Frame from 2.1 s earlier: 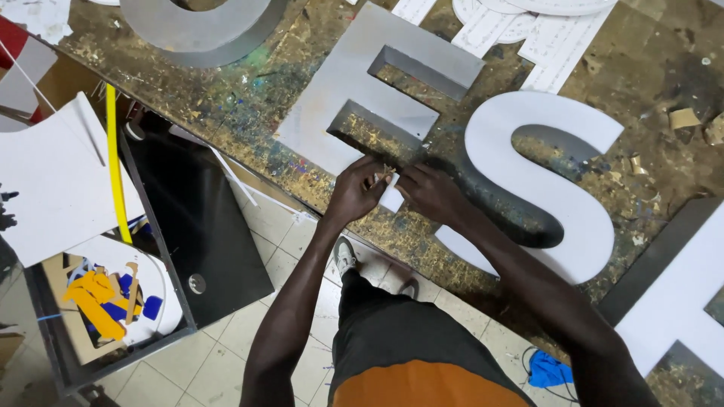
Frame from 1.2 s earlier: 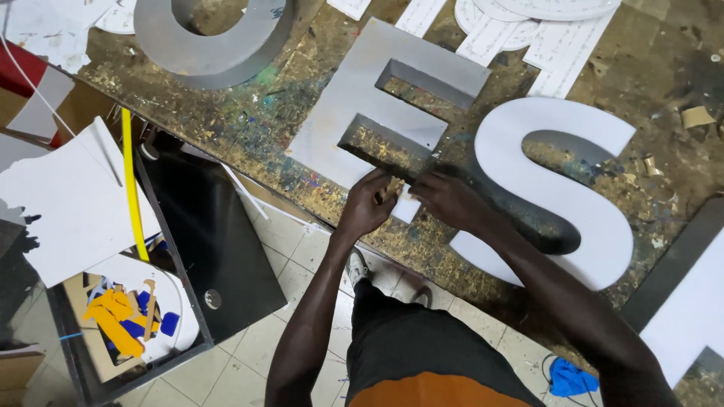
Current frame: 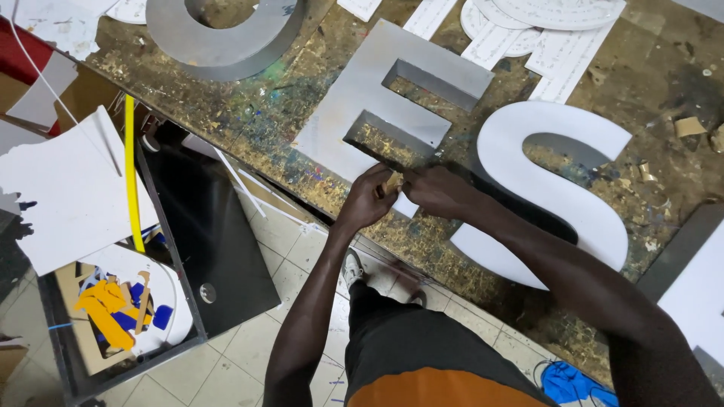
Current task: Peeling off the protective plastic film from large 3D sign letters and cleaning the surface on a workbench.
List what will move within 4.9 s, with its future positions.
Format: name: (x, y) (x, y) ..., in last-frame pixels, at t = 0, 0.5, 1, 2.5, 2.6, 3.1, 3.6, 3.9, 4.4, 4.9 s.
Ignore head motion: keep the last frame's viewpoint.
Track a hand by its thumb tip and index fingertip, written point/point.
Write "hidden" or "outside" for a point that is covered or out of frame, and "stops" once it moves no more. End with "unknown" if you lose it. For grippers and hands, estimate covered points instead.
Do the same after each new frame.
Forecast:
brown protective film: (393, 182) (398, 182) (402, 176) (305, 127) (291, 118) (85, 34) (346, 168) (405, 176) (362, 131) (341, 127)
left hand: (400, 188)/(395, 186) (411, 198)/(404, 175) (410, 184)/(406, 170) (286, 100)/(289, 102) (261, 85)/(267, 88) (46, 21)/(53, 11) (359, 165)/(362, 148) (370, 192)/(375, 169) (294, 124)/(313, 117) (305, 128)/(323, 132)
right hand: (422, 205)/(412, 188) (418, 194)/(414, 179) (413, 182)/(414, 174) (387, 194)/(390, 162) (386, 194)/(390, 161) (382, 189)/(391, 159) (360, 154)/(355, 163) (403, 167)/(411, 149) (352, 119)/(350, 115) (337, 122)/(336, 107)

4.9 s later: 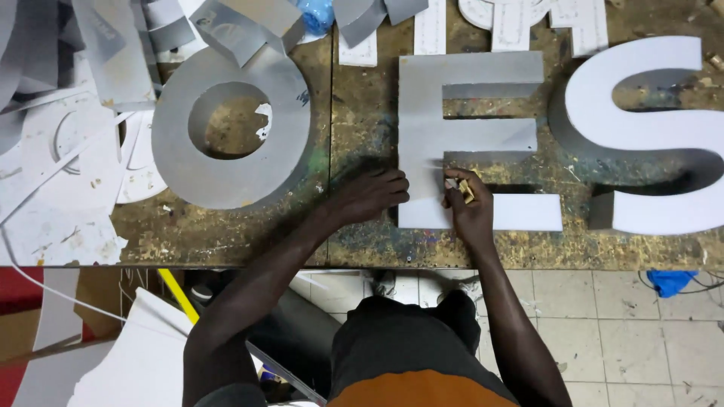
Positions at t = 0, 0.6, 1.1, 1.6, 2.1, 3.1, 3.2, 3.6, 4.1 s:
brown protective film: (462, 190) (422, 189) (423, 179) (436, 152) (443, 113) (442, 131) (449, 128) (477, 106) (610, 106)
left hand: (382, 202)/(410, 197) (392, 190)/(411, 182) (414, 199)/(405, 144) (430, 191)/(413, 138) (434, 185)/(426, 140) (451, 164)/(439, 143) (452, 162)/(440, 141) (457, 154)/(445, 128) (455, 155)/(444, 129)
right hand: (453, 187)/(445, 173) (403, 200)/(417, 180) (422, 183)/(421, 173) (438, 154)/(441, 150) (455, 96)/(453, 99) (452, 144)/(449, 131) (451, 138)/(452, 123) (486, 104)/(479, 113) (644, 102)/(650, 91)

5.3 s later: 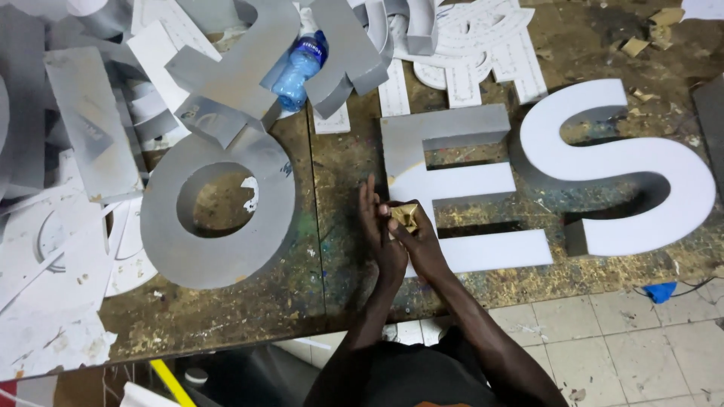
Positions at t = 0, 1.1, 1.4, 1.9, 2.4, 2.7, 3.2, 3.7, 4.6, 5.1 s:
brown protective film: (404, 215) (421, 189) (421, 187) (421, 187) (420, 187) (419, 187) (394, 192) (394, 192) (417, 182) (409, 194)
left hand: (387, 212)/(361, 186) (390, 175)/(395, 168) (392, 177)/(387, 179) (385, 177)/(385, 180) (388, 175)/(389, 178) (386, 181)/(385, 178) (386, 177)/(386, 176) (383, 160)/(380, 162) (396, 167)/(402, 160) (391, 142)/(399, 131)
right hand: (386, 219)/(390, 209) (402, 185)/(414, 186) (401, 183)/(414, 183) (402, 183)/(415, 185) (402, 184)/(415, 183) (400, 186)/(414, 182) (391, 200)/(395, 188) (396, 200)/(394, 187) (404, 191)/(408, 179) (407, 200)/(409, 185)

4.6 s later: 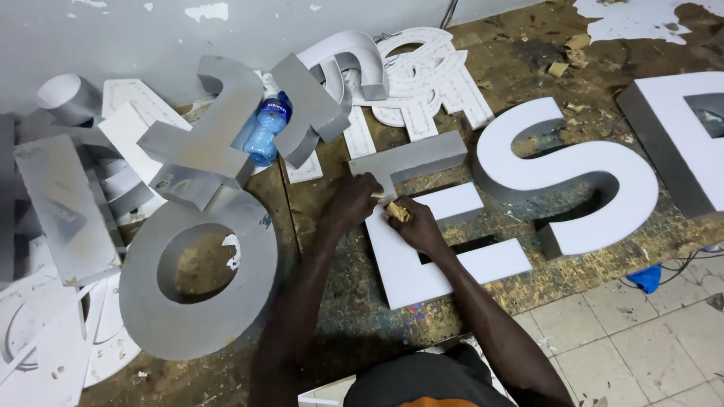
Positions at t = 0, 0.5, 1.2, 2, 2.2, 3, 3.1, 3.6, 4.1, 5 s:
brown protective film: (397, 211) (391, 223) (457, 176) (407, 203) (393, 206) (392, 205) (391, 204) (378, 198) (362, 182) (381, 130)
left hand: (374, 200)/(379, 193) (367, 177)/(372, 167) (435, 111)/(439, 104) (365, 206)/(368, 204) (366, 213)/(370, 209) (361, 217)/(366, 204) (363, 217)/(369, 205) (349, 196)/(357, 192) (354, 177)/(359, 170) (368, 197)/(343, 166)
right hand: (386, 222)/(388, 209) (390, 230)/(389, 215) (450, 167)/(456, 139) (389, 191)/(387, 193) (377, 200)/(377, 202) (375, 200)/(378, 199) (375, 199)/(378, 199) (367, 204)/(371, 185) (365, 192)/(363, 179) (375, 128)/(377, 127)

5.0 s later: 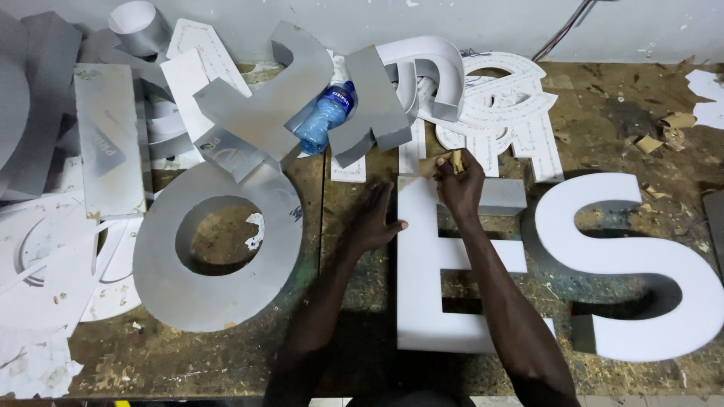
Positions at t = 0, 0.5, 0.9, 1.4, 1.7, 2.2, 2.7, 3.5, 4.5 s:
brown protective film: (446, 164) (438, 215) (441, 215) (430, 207) (429, 204) (429, 203) (423, 198) (427, 202) (433, 201)
left hand: (408, 227)/(391, 185) (413, 214)/(412, 196) (418, 228)/(423, 197) (398, 192)/(402, 190) (405, 191)/(406, 189) (403, 192)/(404, 188) (389, 193)/(401, 194) (393, 195)/(393, 194) (410, 142)/(409, 136)
right hand: (440, 160)/(443, 159) (432, 207)/(432, 202) (439, 200)/(442, 189) (417, 198)/(416, 198) (417, 197)/(415, 198) (418, 195)/(418, 198) (411, 195)/(411, 193) (415, 197)/(416, 193) (422, 195)/(440, 179)

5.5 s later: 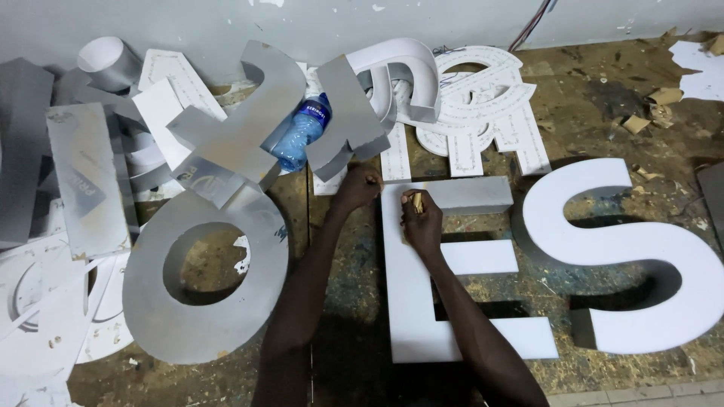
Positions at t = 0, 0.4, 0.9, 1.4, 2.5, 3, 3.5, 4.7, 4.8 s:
left hand: (381, 181)/(386, 180) (379, 180)/(385, 179) (378, 189)/(380, 186) (379, 191)/(381, 181) (387, 195)/(381, 198) (384, 187)/(377, 195) (384, 196)/(379, 195) (384, 190)/(377, 192) (385, 190)/(377, 190)

